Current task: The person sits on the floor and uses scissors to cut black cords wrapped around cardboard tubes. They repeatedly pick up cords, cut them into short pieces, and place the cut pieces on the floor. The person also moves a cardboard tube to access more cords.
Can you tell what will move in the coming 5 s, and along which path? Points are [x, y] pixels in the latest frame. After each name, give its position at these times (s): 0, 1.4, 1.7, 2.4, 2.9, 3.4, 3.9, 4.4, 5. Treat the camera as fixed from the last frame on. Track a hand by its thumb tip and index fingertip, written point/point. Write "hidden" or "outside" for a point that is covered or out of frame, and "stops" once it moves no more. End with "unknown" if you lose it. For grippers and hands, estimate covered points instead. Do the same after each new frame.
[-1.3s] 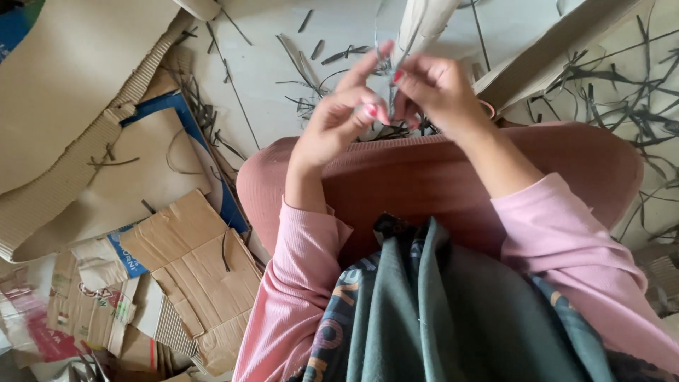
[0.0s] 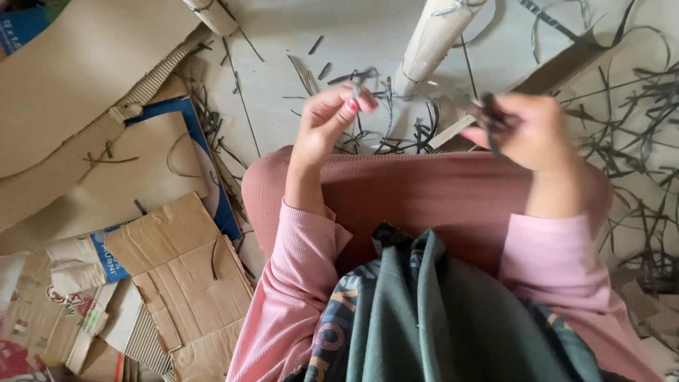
scissors with black and orange handles: [483, 114] [490, 70] [482, 88] [398, 161] [411, 147] [396, 157] [395, 148] [405, 143] [400, 140]
long black cord: [366, 83] [435, 124] [370, 55] [284, 90] [285, 90] [289, 94] [286, 106] [297, 128] [293, 105]
left hand: [357, 100]/[372, 110] [426, 140]/[435, 146] [366, 92]/[371, 99] [321, 85]/[325, 89] [323, 95]/[326, 101] [323, 100]/[329, 108] [324, 106]/[335, 106] [343, 125]/[361, 135] [334, 109]/[351, 112]
right hand: [460, 135]/[476, 109] [446, 106]/[447, 101] [484, 131]/[483, 160] [447, 179]/[410, 202] [474, 158]/[431, 193] [452, 193]/[418, 200] [439, 157]/[401, 191] [471, 142]/[415, 199] [462, 145]/[412, 195]

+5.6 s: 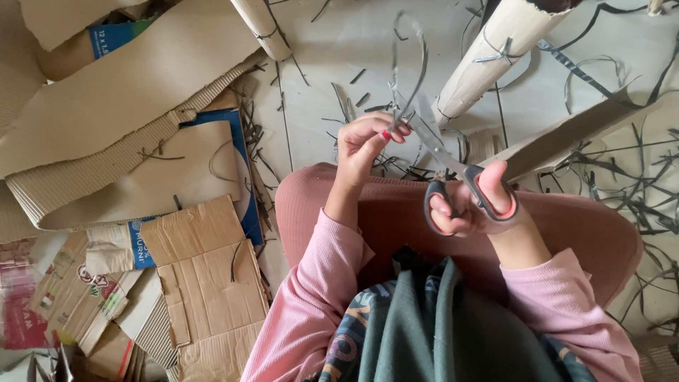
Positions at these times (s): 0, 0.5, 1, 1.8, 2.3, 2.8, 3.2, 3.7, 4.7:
scissors with black and orange handles: [443, 157] [434, 166] [464, 148] [468, 118] [478, 109] [512, 115] [459, 144] [472, 151] [518, 115]
long black cord: [408, 98] [382, 76] [367, 78] [431, 118] [424, 114] [443, 101] [448, 110] [442, 139] [452, 153]
left hand: [392, 136]/[404, 141] [376, 123]/[391, 132] [356, 116]/[369, 124] [411, 138]/[420, 150] [407, 131]/[418, 145] [414, 129]/[428, 139] [432, 136]/[440, 141] [430, 162]/[443, 149] [442, 160]/[444, 169]
right hand: [505, 163]/[441, 217] [468, 187]/[433, 212] [499, 176]/[451, 197] [437, 140]/[442, 136] [438, 139]/[448, 133] [458, 139]/[460, 140] [447, 150]/[454, 152] [447, 148]/[453, 152] [469, 142]/[475, 140]

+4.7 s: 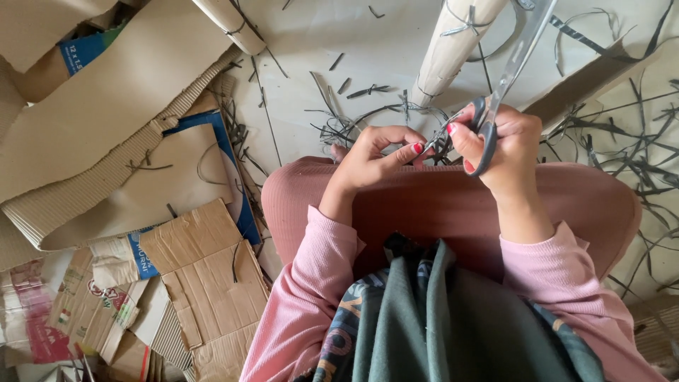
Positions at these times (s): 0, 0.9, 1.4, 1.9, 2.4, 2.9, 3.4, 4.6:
scissors with black and orange handles: [501, 90] [481, 90] [566, 95] [420, 157] [405, 165] [406, 161] [406, 160] [373, 184]
long black cord: [435, 138] [428, 138] [440, 120] [268, 100] [262, 107] [263, 108] [266, 108] [293, 115]
left hand: [423, 147]/[426, 157] [423, 140]/[426, 149] [400, 140]/[417, 140] [264, 104]/[269, 97] [254, 112]/[254, 105] [250, 116]/[248, 108] [250, 116]/[249, 109] [305, 107]/[343, 101]
right hand: [453, 123]/[459, 121] [431, 134]/[438, 134] [501, 96]/[497, 111] [451, 166]/[422, 182] [425, 176]/[419, 199] [422, 152]/[416, 193] [419, 146]/[410, 189] [383, 222]/[394, 214]

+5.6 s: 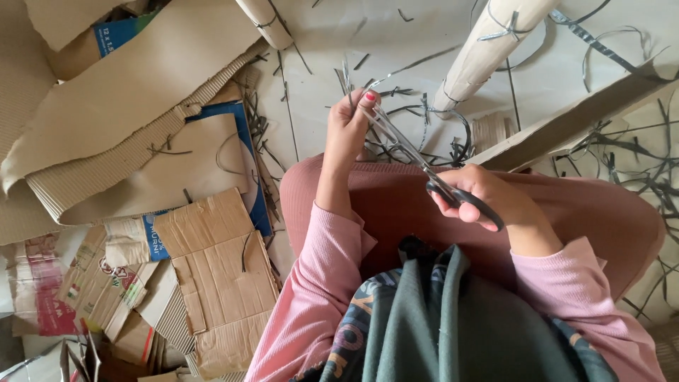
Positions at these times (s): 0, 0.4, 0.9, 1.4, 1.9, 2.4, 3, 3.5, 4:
scissors with black and orange handles: [429, 172] [455, 163] [443, 149] [442, 162] stops
long black cord: [369, 87] [349, 77] [372, 82] [378, 81] [382, 83] [378, 77] [386, 82] [396, 67] [428, 50]
cardboard sheet curled into a tube: [564, 125] [564, 125] [564, 125] [564, 125] [564, 125] [564, 125] [635, 114] [622, 117] [622, 117]
left hand: [374, 93]/[380, 110] [352, 86]/[365, 96] [365, 94]/[379, 110] [376, 88]/[387, 106] [382, 93]/[394, 101] [375, 83]/[389, 94] [382, 93]/[395, 103] [390, 85]/[409, 77] [397, 86]/[418, 92]
right hand: [465, 222]/[446, 212] [471, 171]/[457, 184] [451, 162]/[464, 163] [390, 151]/[387, 156] [395, 148]/[412, 117] [354, 151]/[355, 132] [486, 172]/[493, 170] [437, 146]/[437, 138] [453, 118]/[449, 115]

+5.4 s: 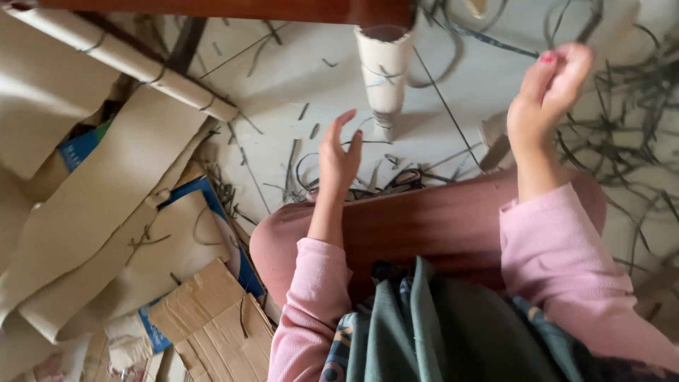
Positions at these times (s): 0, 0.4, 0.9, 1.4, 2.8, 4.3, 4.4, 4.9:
cardboard sheet curled into a tube: [578, 69] [578, 69] [550, 105] [583, 79] [628, 57] [413, 174] [412, 181] [402, 216]
thin black cord: hidden hidden hidden hidden hidden [496, 139] [493, 140] [468, 151]
left hand: [357, 132]/[354, 112] [354, 136]/[354, 116] [356, 141]/[352, 119] [355, 143]/[356, 123] [367, 152]/[372, 136] [381, 185]/[394, 167] [380, 192]/[400, 175] [407, 213]/[411, 209]
right hand: [553, 60]/[550, 63] [518, 72]/[508, 90] [535, 70]/[566, 70] [598, 75]/[599, 75] [641, 36]/[671, 23] [519, 136]/[511, 129] [518, 151]/[508, 140] [482, 145]/[486, 151]

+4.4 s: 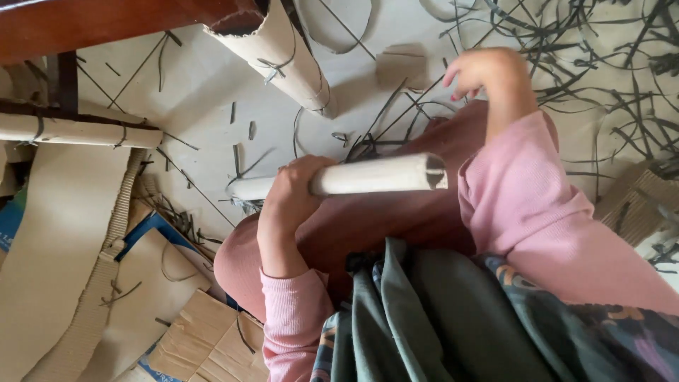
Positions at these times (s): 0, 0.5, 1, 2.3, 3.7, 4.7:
scissors with black and orange handles: [361, 150] [361, 150] [361, 150] [338, 131] [309, 191] [321, 200]
cardboard sheet curled into a tube: [339, 178] [346, 213] [340, 209] [323, 224] [311, 181] [311, 181]
thin black cord: [426, 93] [406, 112] [372, 110] [314, 157] [198, 186] [188, 188]
left hand: [322, 190]/[336, 165] [355, 204]/[361, 194] [364, 188]/[334, 122] [321, 170]/[332, 181] [170, 220]/[194, 196] [166, 220]/[183, 200]
right hand: [454, 99]/[443, 88] [418, 101]/[424, 107] [383, 116]/[397, 121] [367, 127]/[369, 126] [358, 194]/[372, 202] [374, 217]/[370, 219]

